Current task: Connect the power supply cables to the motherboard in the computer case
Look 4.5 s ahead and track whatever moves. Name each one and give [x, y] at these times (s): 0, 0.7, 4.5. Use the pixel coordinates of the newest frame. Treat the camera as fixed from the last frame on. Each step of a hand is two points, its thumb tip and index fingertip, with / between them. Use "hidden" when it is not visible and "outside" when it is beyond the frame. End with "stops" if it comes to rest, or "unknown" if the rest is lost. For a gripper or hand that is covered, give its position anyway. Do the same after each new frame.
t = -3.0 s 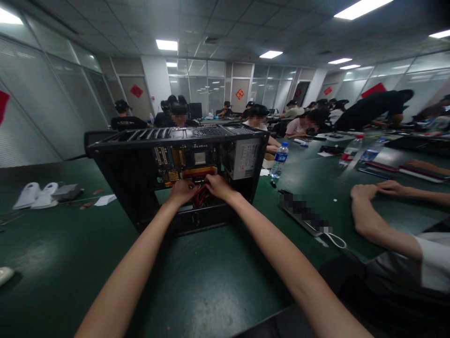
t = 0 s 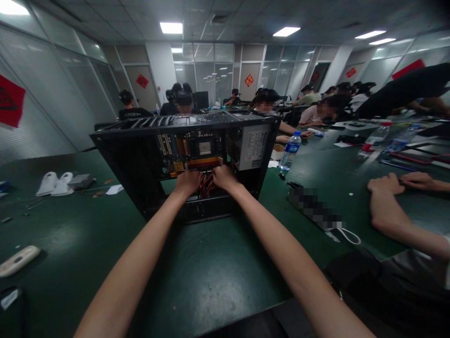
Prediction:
black computer case: [193, 169] [193, 169] [102, 212]
right hand: [215, 175]/[214, 176] [207, 171]/[208, 175] [126, 234]/[144, 194]

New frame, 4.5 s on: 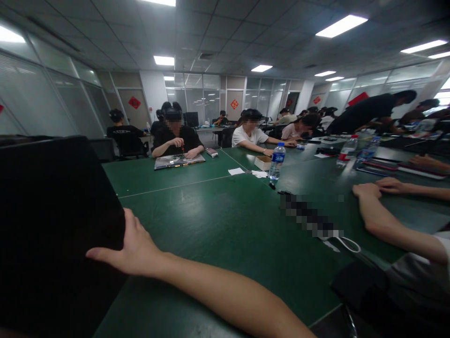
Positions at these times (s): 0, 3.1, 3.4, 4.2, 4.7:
black computer case: [56, 235] hidden [163, 188] [158, 190] [158, 190]
multicolored power cable bundle with connector: hidden [201, 194] [202, 195] [174, 185] [204, 176]

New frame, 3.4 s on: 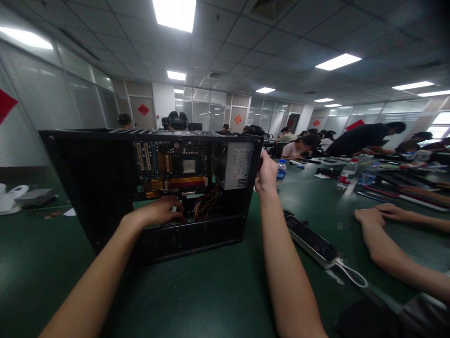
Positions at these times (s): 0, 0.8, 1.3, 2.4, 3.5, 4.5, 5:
multicolored power cable bundle with connector: [200, 206] [172, 193] [205, 187] [188, 193] [190, 197] [201, 206] [201, 205]
left hand: [181, 214]/[183, 213] [170, 171]/[167, 179] [181, 213]/[185, 201] [168, 191]/[173, 176] [183, 193]/[189, 174] [192, 208]/[196, 181] [192, 210]/[195, 180]
right hand: [272, 143]/[260, 156] [168, 196]/[177, 202] [198, 163]/[205, 182] [176, 182]/[185, 195] [179, 180]/[186, 194] [183, 197]/[186, 203] [187, 207]/[190, 208]

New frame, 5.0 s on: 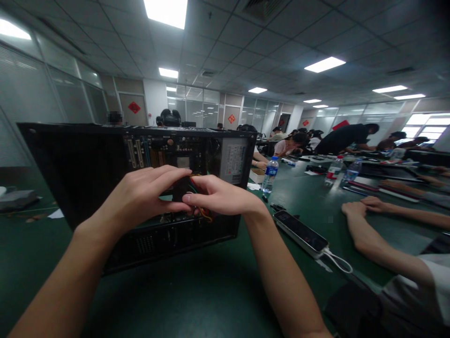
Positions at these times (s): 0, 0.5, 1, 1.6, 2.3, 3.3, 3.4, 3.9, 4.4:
multicolored power cable bundle with connector: [196, 200] [192, 195] [187, 202] [182, 201] [181, 204] stops
left hand: [186, 206]/[189, 175] [184, 202]/[183, 175] [176, 192]/[177, 175] [180, 187]/[185, 185] [179, 195]/[183, 194] [175, 195]/[174, 198] stops
right hand: [182, 202]/[185, 203] [194, 173]/[185, 168] [178, 191]/[170, 188] [187, 190]/[184, 188] [189, 197]/[184, 195] [185, 198]/[183, 198] [186, 198]/[183, 197] stops

